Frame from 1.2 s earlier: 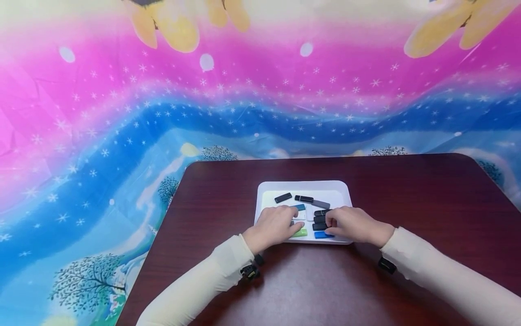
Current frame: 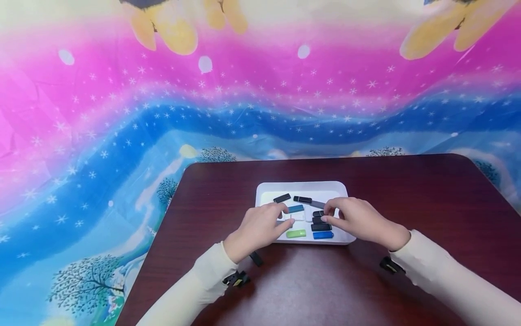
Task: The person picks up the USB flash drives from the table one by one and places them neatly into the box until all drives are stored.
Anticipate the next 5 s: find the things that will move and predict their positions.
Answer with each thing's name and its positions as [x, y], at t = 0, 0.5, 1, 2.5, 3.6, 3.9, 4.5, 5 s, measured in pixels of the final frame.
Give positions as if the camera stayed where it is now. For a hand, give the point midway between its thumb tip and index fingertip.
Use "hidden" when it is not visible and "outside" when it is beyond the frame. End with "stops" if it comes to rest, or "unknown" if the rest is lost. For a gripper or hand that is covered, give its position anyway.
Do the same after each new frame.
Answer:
black USB flash drive: [256, 258] [256, 258] [256, 258] [254, 256] [255, 257] [255, 256] [255, 252] [253, 245]
left hand: [294, 219] [276, 219] [257, 227] [254, 251] [252, 255] [250, 255] [250, 253] [249, 247]
right hand: [327, 220] [319, 227] [306, 231] [284, 250] [280, 253] [282, 249] [283, 240] [284, 237]

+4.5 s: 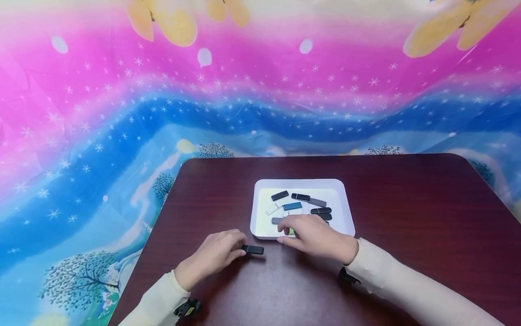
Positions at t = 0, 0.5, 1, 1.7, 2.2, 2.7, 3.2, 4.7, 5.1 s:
black USB flash drive: [253, 249] [251, 242] [249, 232] [252, 219] [259, 214] [264, 211] [273, 213] [276, 229] [275, 230]
left hand: [248, 250] [247, 244] [244, 235] [248, 223] [254, 217] [259, 214] [268, 217] [271, 229] [268, 229]
right hand: [281, 237] [282, 234] [284, 231] [293, 225] [301, 221] [308, 216] [315, 216] [316, 222] [315, 222]

